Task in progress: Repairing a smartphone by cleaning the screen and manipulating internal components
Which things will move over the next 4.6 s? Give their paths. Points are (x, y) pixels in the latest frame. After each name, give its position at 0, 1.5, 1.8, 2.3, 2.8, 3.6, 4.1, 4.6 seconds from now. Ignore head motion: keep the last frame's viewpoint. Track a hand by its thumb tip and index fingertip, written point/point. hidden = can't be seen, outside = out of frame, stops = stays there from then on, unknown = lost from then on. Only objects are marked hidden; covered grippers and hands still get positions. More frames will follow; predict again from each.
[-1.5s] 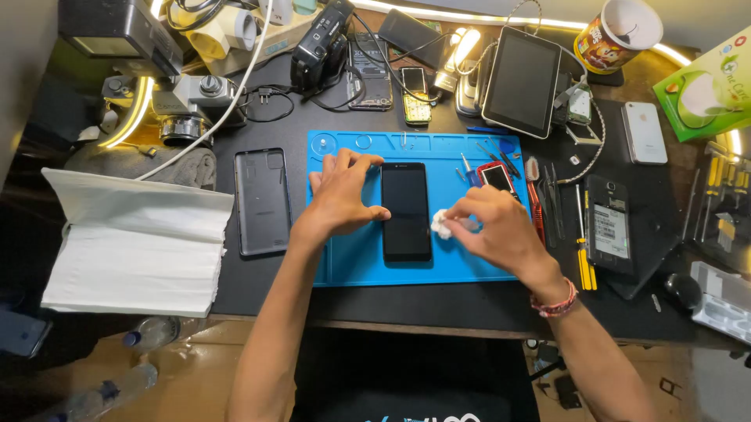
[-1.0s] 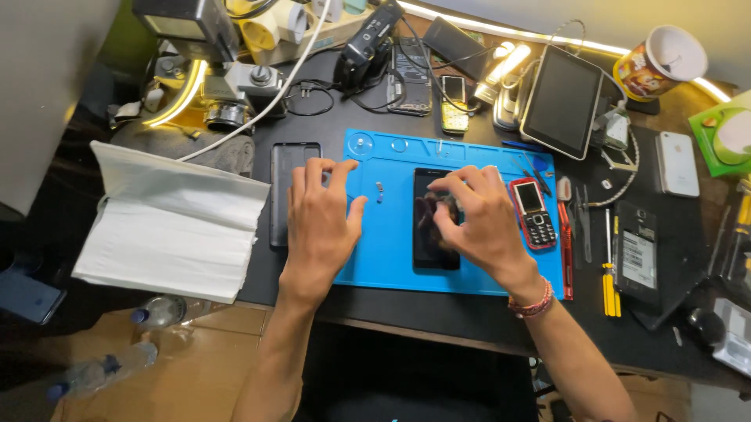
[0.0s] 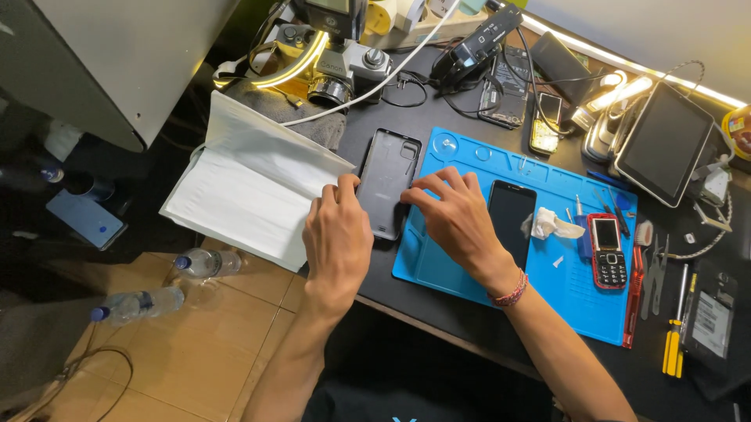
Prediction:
dark phone back cover: (387, 184) (518, 177) (522, 170) (533, 181) (538, 184) (547, 183) stops
crumpled white tissue: (553, 225) (552, 222) (589, 172) (587, 144) stops
left hand: (350, 209)/(353, 185) (504, 153)/(527, 144) (504, 146)/(529, 134) (525, 157)/(548, 148) (532, 163)/(552, 155) (543, 162)/(561, 153) stops
right hand: (427, 192)/(407, 200) (571, 220)/(566, 220) (612, 175)/(607, 172) (577, 206)/(579, 193) (567, 206)/(567, 205) stops

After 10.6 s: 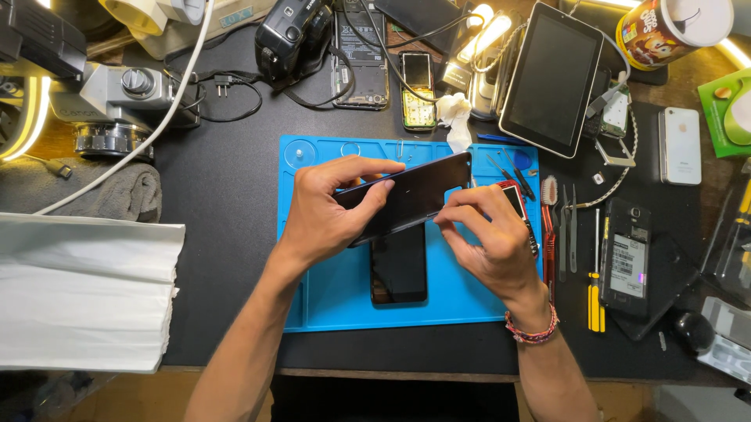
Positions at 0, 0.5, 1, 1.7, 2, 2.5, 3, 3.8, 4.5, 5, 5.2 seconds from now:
dark phone back cover: (405, 196) (404, 197) (405, 195) (404, 193) (411, 182) (415, 180) (416, 181) (406, 179) (411, 181) (406, 178) (404, 177)
left hand: (389, 179)/(405, 163) (389, 181)/(405, 164) (390, 179)/(404, 163) (387, 178)/(400, 160) (384, 180)/(383, 137) (391, 198)/(410, 151) (380, 187)/(372, 181) (426, 234)/(441, 194) (416, 224)/(440, 199) (385, 178)/(361, 131) (382, 181)/(364, 140)
right hand: (440, 211)/(437, 218) (439, 209)/(435, 216) (442, 211)/(440, 218) (445, 208)/(440, 212) (452, 204)/(446, 206) (457, 202)/(452, 207) (457, 201)/(455, 206) (439, 212)/(436, 214) (442, 212)/(438, 214) (450, 199)/(444, 206) (444, 202)/(448, 200)

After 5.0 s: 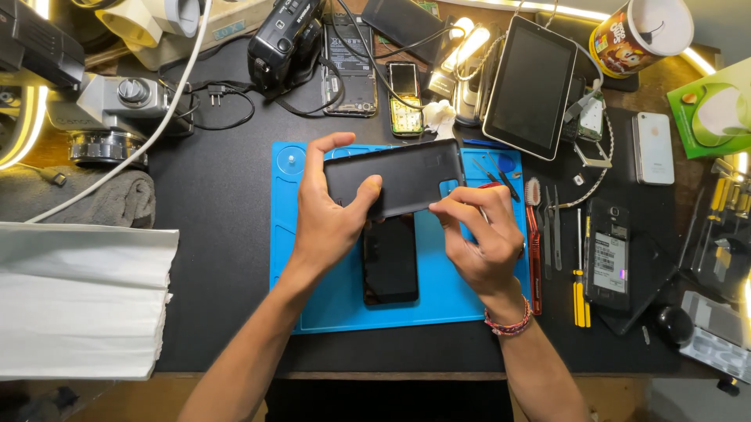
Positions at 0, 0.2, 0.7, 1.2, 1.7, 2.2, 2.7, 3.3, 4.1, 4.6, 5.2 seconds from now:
dark phone back cover: (394, 179) (393, 178) (393, 182) (398, 187) (401, 190) (405, 193) (408, 195) (408, 194) (400, 186) (404, 192) (401, 186)
left hand: (374, 179)/(351, 135) (371, 182)/(354, 143) (367, 182)/(355, 147) (373, 186)/(364, 152) (377, 186)/(370, 153) (383, 192)/(378, 160) (385, 192)/(384, 164) (386, 191)/(382, 167) (378, 182)/(366, 157) (382, 187)/(374, 161) (378, 182)/(366, 157)
right hand: (437, 199)/(432, 205) (432, 202)/(435, 200) (427, 205)/(429, 198) (442, 203)/(435, 203) (443, 202)/(439, 201) (444, 213)/(441, 214) (446, 213)/(436, 217) (447, 213)/(435, 220) (440, 211)/(427, 212) (440, 219)/(423, 204) (437, 214)/(429, 204)

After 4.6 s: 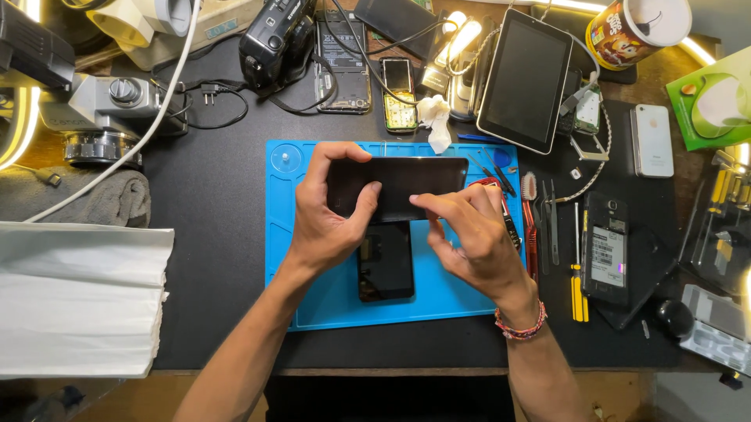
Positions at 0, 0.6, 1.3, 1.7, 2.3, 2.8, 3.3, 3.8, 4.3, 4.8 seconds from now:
black smartphone: (385, 251) (385, 251) (385, 251) (385, 251) (404, 249) (448, 214) (496, 202) (503, 195) (461, 200) (424, 216)
dark phone back cover: (395, 189) (393, 182) (369, 170) (349, 169) (345, 166) (380, 189) (383, 188) (383, 190) (389, 192) (396, 198)
left hand: (375, 183)/(366, 158) (370, 179)/(357, 154) (338, 168)/(316, 174) (317, 175)/(295, 197) (315, 183)/(305, 167) (351, 201)/(360, 164) (352, 200)/(364, 162) (355, 198)/(366, 166) (356, 203)/(369, 167) (370, 207)/(385, 176)
right hand: (433, 215)/(415, 200) (430, 210)/(422, 200) (422, 211)/(446, 181) (381, 340)/(374, 210) (393, 325)/(391, 205) (450, 309)/(464, 170) (560, 276)/(489, 159) (576, 255)/(474, 146) (431, 283)/(495, 151) (374, 279)/(446, 173)

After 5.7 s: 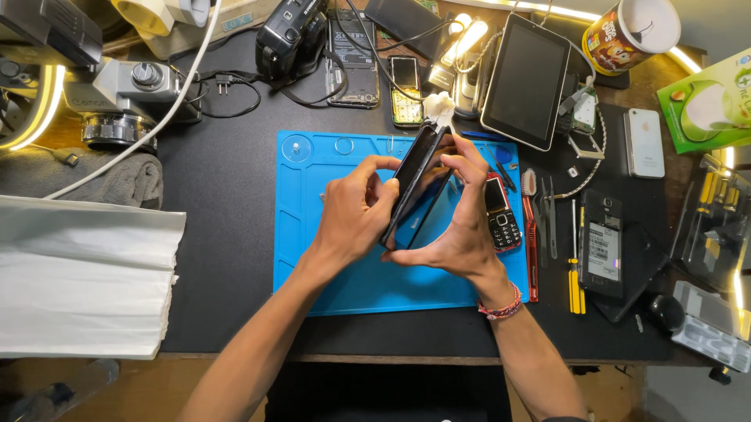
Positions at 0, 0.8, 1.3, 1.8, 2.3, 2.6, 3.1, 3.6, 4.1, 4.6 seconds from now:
black smartphone: (425, 193) (422, 189) (415, 188) (404, 189) (419, 151) (413, 152) (439, 151) (429, 166) (424, 155) (408, 160)
left hand: (391, 184)/(403, 168) (398, 186)/(407, 180) (410, 199)/(405, 183) (387, 193)/(402, 165) (413, 175)/(408, 175) (404, 172)/(395, 171) (387, 155)/(397, 167) (380, 156)/(387, 147) (416, 183)/(405, 154) (412, 179)/(403, 170)
right hand: (380, 256)/(448, 156) (382, 257)/(446, 154) (376, 256)/(433, 161) (457, 173)/(446, 162) (476, 168)/(466, 160) (465, 171)/(458, 168) (469, 171)/(461, 175) (457, 177)/(453, 181) (460, 176)/(455, 179) (436, 185)/(429, 193)

